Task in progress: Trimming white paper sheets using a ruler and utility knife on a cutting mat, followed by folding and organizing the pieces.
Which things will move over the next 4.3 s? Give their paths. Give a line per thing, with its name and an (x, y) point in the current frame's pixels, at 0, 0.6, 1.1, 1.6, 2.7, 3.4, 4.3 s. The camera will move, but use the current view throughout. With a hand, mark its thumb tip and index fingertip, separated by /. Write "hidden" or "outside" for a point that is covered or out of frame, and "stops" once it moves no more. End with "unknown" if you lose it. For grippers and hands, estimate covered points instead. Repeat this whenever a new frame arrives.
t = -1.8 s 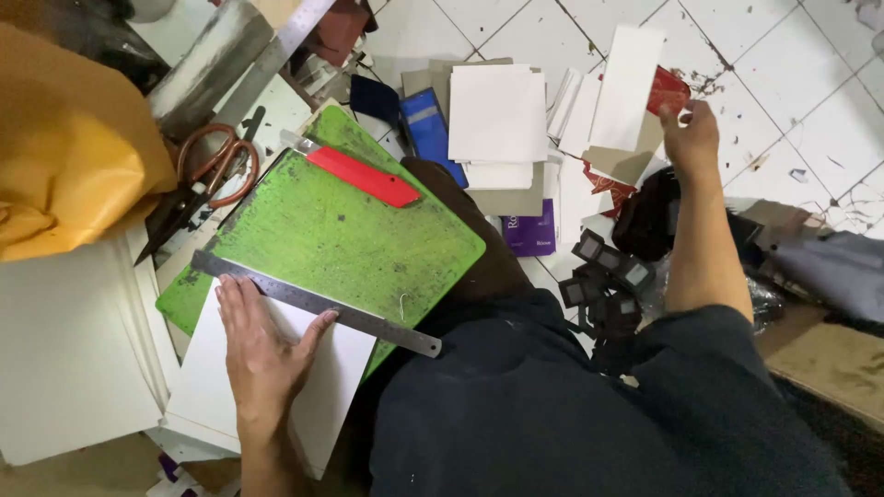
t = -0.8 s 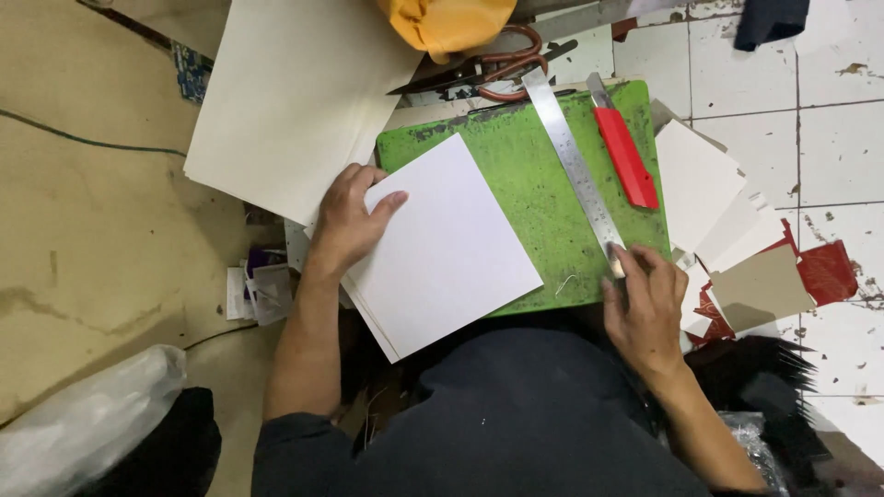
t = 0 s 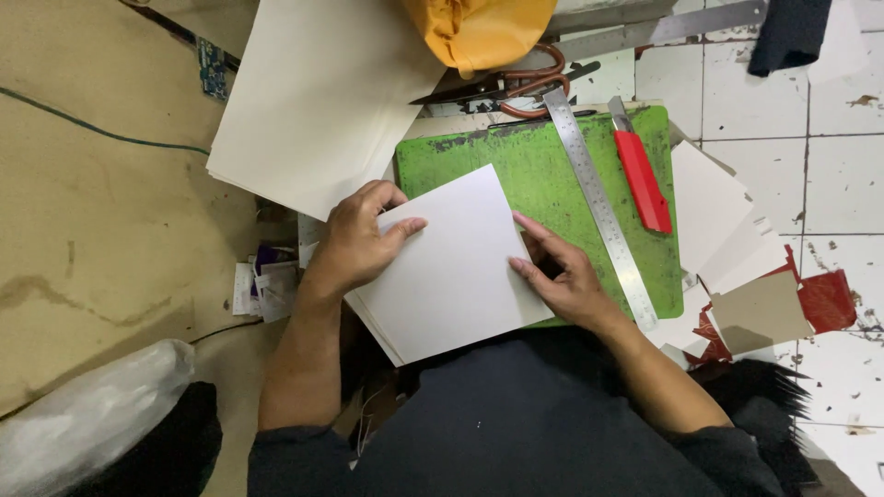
white square template sheet: (445, 262) (468, 267) (517, 263) (552, 241) (545, 261) (538, 262) (496, 246)
stack of trimmed square sheets: (442, 266) (469, 268) (523, 262) (556, 242) (546, 259) (521, 267) (531, 325)
thin rubber band: (377, 326) (397, 320) (438, 272) (442, 265) hidden (459, 207) (459, 207)
left hand: (421, 222)/(404, 212) (448, 226)/(429, 208) (417, 232)/(424, 215) (427, 229)/(432, 227) (441, 188)/(437, 151) (461, 237)/(461, 202) (408, 218)/(400, 213)
right hand: (516, 263)/(516, 214) (539, 225)/(550, 171) (613, 214)/(624, 174) (649, 229)/(676, 183) (633, 220)/(646, 182) (610, 300)/(602, 264) (590, 355)/(592, 291)

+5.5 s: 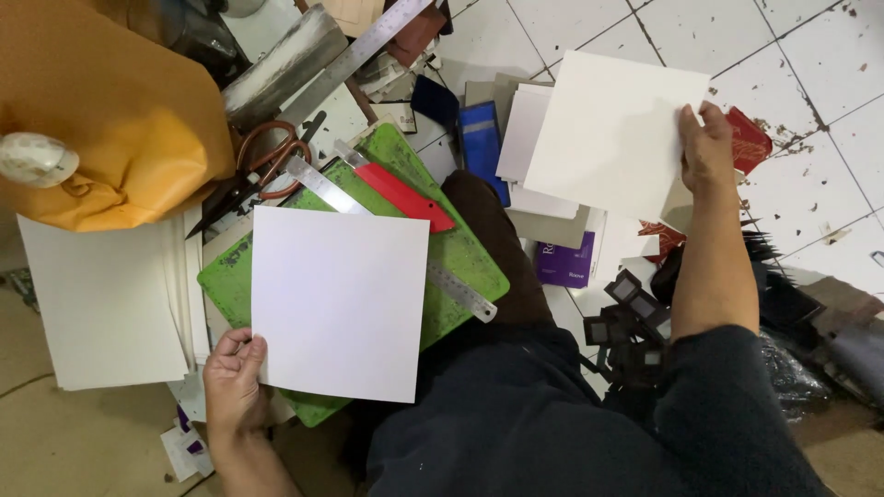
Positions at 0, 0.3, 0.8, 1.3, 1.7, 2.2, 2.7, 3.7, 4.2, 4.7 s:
white square template sheet: (338, 304) (343, 304) (305, 315) (285, 339) (294, 325) (293, 324) (253, 364) stops
stack of trimmed square sheets: (615, 135) (557, 151) (557, 151) (557, 151) (557, 151) (557, 151) (557, 151) (557, 151) (557, 151) hidden
stack of large cream sheets: (108, 290) (108, 290) (108, 290) (108, 290) (108, 290) (98, 289) (112, 309) (203, 359) (94, 459) (129, 431)
left hand: (260, 342)/(255, 332) (266, 340)/(259, 330) (268, 332)/(266, 323) (202, 374)/(133, 360) (182, 375)/(142, 354) (168, 381)/(141, 357) (218, 393)/(213, 377) (194, 408)/(169, 376) outside outside/(19, 425)
right hand: (686, 105)/(683, 105) (649, 137)/(657, 135) (435, 279)/(431, 238) (384, 285)/(379, 231) (383, 276)/(389, 221) (384, 279)/(387, 226) (258, 347)/(256, 317) (199, 430)/(125, 380) outside outside/(94, 477)

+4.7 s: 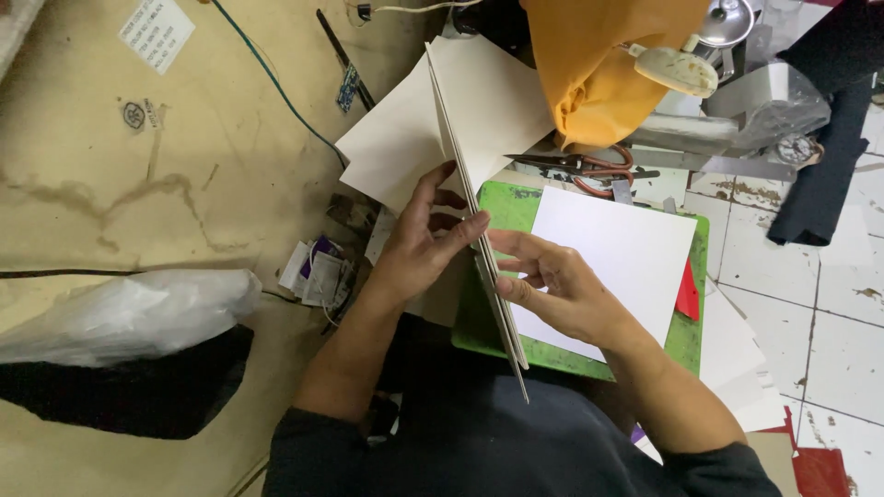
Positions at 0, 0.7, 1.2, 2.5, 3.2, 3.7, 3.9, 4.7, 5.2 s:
stack of large cream sheets: (477, 228) (488, 217) (495, 217) (501, 213) (506, 208) stops
right hand: (492, 281)/(476, 233) (508, 275)/(486, 240) (514, 271)/(491, 240) (525, 279)/(517, 251) (518, 288)/(506, 253) (519, 284)/(505, 254) (524, 280)/(511, 254) (535, 275)/(515, 252) (522, 297)/(507, 277)

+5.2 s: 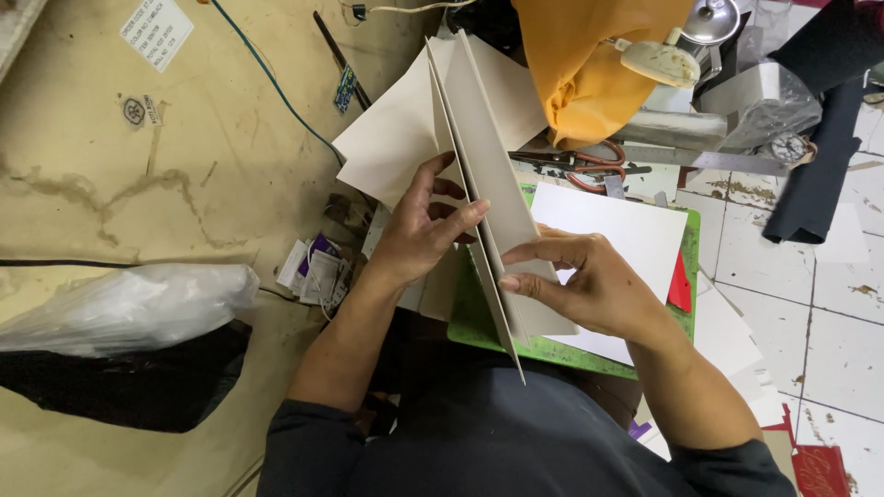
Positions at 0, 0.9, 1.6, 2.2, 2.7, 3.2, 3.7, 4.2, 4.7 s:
white square template sheet: (605, 268) (605, 268) (605, 268) (605, 268) (605, 268) (605, 268) (578, 251) (579, 203) (505, 243)
stack of large cream sheets: (504, 204) (504, 197) (502, 197) (506, 195) (548, 235) (678, 302) (729, 324) (780, 331) (599, 258)
thin batch of large cream sheets: (483, 242) (466, 238) (464, 232) (473, 220) (380, 150) (441, 132) (497, 92) stops
left hand: (485, 200)/(448, 151) (489, 204)/(445, 156) (485, 202)/(447, 157) (483, 204)/(449, 157) (387, 157)/(398, 91) (455, 194)/(474, 163) (545, 212)/(520, 181) (470, 178)/(465, 169) (396, 200)/(398, 199)
right hand: (513, 284)/(498, 265) (513, 286)/(495, 260) (511, 284)/(498, 259) (525, 279)/(506, 254) (602, 259)/(584, 219) (762, 380)/(770, 331) (802, 403)/(819, 361) (850, 420)/(870, 384) (643, 290)/(640, 252)

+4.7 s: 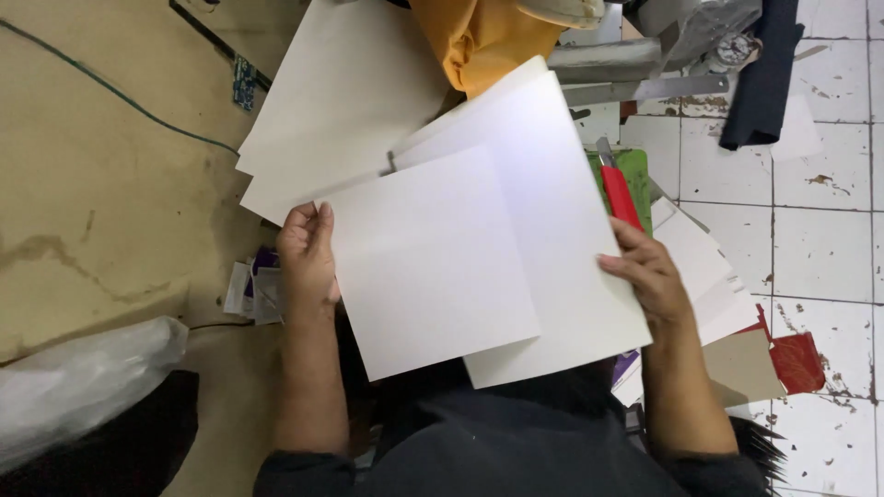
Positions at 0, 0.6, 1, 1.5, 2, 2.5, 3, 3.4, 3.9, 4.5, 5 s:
white square template sheet: (425, 262) (385, 304) (322, 254) (349, 218) (427, 241) (413, 234) (426, 255) (420, 255) (425, 246) stops
thin rubber band: (459, 222) (459, 222) (460, 216) (542, 201) hidden hidden hidden hidden hidden hidden hidden
stack of large cream sheets: (552, 228) (346, 246) (246, 200) (310, 163) (389, 169) (380, 182) (408, 212) (410, 212) (415, 213) (421, 226) (423, 227)
left hand: (322, 208)/(325, 205) (309, 280)/(286, 260) (225, 275)/(178, 260) (292, 243)/(232, 220) (354, 247)/(305, 228) (362, 280)/(322, 270) (369, 281)/(342, 268) (379, 288)/(369, 277) (411, 262)/(392, 266) (411, 265)/(399, 260) (415, 276)/(401, 259)
right hand: (601, 255)/(594, 212) (457, 261)/(435, 229) (468, 227)/(472, 227) (548, 189)/(536, 178) (514, 203)/(508, 167) (496, 210)/(496, 166) (506, 207)/(498, 176) (510, 210)/(506, 174) (519, 209)/(514, 176) stops

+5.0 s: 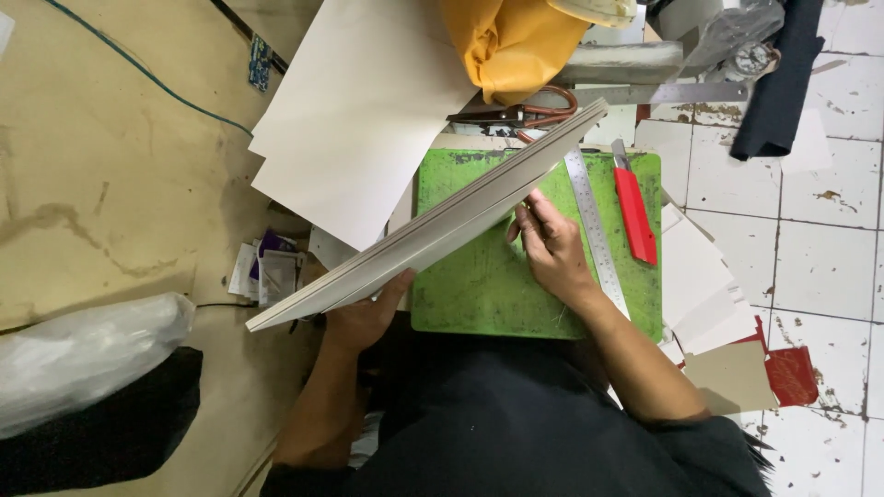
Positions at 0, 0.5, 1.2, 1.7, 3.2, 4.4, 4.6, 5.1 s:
steel ruler: (597, 242) (597, 242) (597, 242) (597, 242) (597, 242) (597, 242) (597, 242) (621, 211)
white square template sheet: (445, 243) (446, 244) (393, 249) (378, 219) (414, 218) (495, 265) (493, 272) (505, 270)
thin rubber band: hidden hidden (557, 191) (500, 226) (515, 271) (573, 248) stops
stack of large cream sheets: (431, 224) (437, 229) (358, 214) (248, 174) (336, 189) (465, 276) (466, 280) (477, 277)
left hand: (421, 273)/(408, 254) (418, 259)/(413, 243) (377, 274)/(359, 250) (358, 254)/(334, 239) (380, 280)/(340, 251) (408, 350)/(422, 351) (326, 208)/(322, 221) (483, 219)/(467, 180)
right hand: (525, 216)/(525, 181) (527, 217)/(527, 185) (563, 199)/(570, 156) (495, 232)/(498, 209) (564, 218)/(566, 211) (558, 192)/(552, 186) (557, 201)/(553, 186) (625, 281)/(646, 250)

